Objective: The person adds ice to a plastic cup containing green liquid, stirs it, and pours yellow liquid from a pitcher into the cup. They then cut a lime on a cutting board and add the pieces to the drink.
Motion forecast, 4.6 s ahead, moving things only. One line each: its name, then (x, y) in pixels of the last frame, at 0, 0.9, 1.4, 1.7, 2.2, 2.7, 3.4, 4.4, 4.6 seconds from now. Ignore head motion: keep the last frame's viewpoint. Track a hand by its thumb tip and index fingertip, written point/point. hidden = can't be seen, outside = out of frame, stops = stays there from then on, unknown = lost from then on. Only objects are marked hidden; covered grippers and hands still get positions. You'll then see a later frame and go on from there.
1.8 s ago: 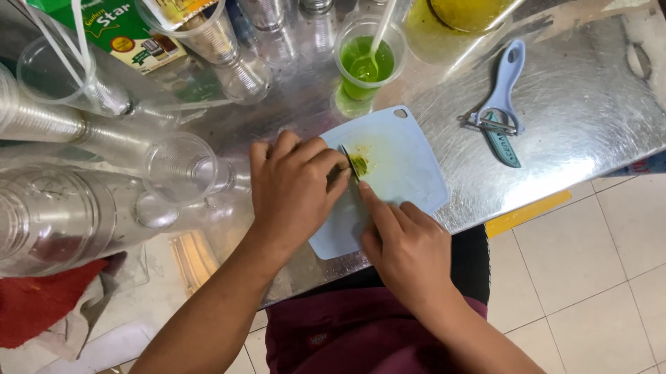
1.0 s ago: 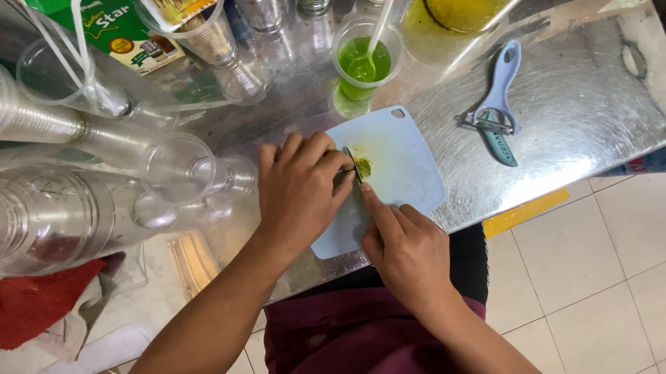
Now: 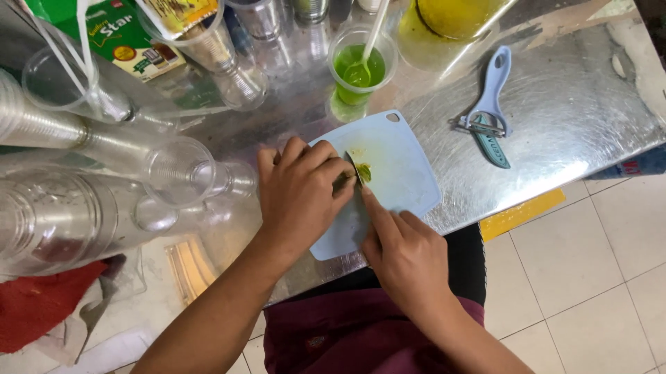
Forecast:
small knife with teal handle: (363, 188) (376, 212) (376, 209) (391, 193) (380, 216) (382, 212) (398, 220) stops
green lime slices: (364, 172) (364, 172) (360, 169) (377, 156) stops
small lime piece: (352, 179) (349, 184) (351, 183) (354, 182) (353, 183) (358, 179) (358, 183) (365, 181) (365, 183)
left hand: (349, 167)/(342, 174) (351, 181)/(346, 186) (350, 181)/(344, 179) (346, 183)/(342, 178) (347, 181)/(344, 181) (348, 184)/(350, 178) (346, 183)/(352, 180) (345, 188)/(361, 184) (347, 191)/(358, 185)
right hand: (377, 224)/(365, 193) (386, 241)/(382, 213) (384, 234)/(378, 206) (401, 222)/(394, 193) (392, 239)/(384, 211) (395, 237)/(387, 208) (411, 245)/(401, 216) (413, 252)/(403, 221) (414, 251)/(402, 219)

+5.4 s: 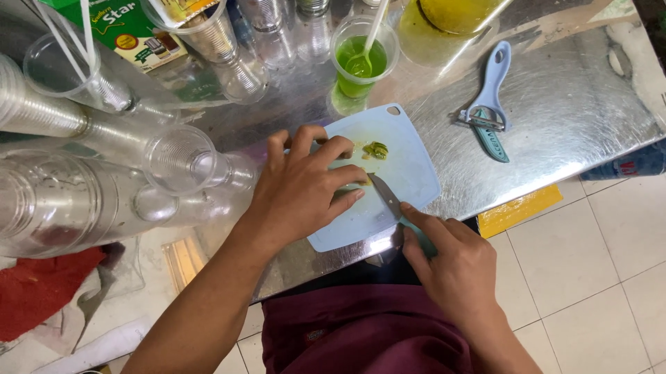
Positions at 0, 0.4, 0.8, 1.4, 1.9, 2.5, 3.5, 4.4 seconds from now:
left hand: (359, 192)/(358, 181) (354, 196)/(358, 179) (336, 185)/(361, 181) (337, 186)/(360, 179) (338, 184)/(362, 179) stops
right hand: (407, 231)/(405, 209) (405, 225)/(402, 202) (413, 245)/(405, 221) (417, 234)/(414, 209) (414, 235)/(409, 209) (411, 238)/(404, 214) (397, 239)/(398, 211) (417, 233)/(406, 208)

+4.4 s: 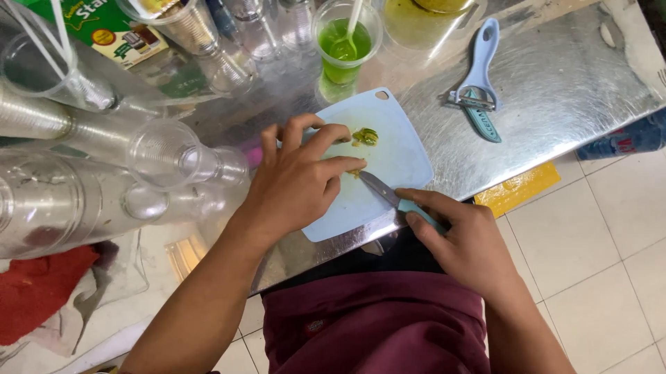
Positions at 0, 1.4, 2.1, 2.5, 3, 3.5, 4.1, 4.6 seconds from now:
small knife with teal handle: (401, 203) (406, 203) (402, 207) (403, 208) (413, 205) (422, 199) (409, 195) (418, 184)
small lime piece: (357, 169) (358, 173) (361, 172) (364, 171) (366, 169) (370, 161) stops
left hand: (334, 172)/(360, 167) (327, 173)/(354, 171) (318, 176)/(360, 169) (318, 177)/(361, 170) (317, 177)/(359, 173) (336, 173)/(354, 171) (341, 182)/(359, 178) (336, 180)/(358, 175)
right hand: (410, 217)/(398, 193) (416, 219)/(403, 197) (414, 221)/(404, 200) (416, 225)/(405, 202) (424, 222)/(417, 198) (432, 216)/(424, 193) (424, 206)/(410, 191) (431, 193)/(420, 180)

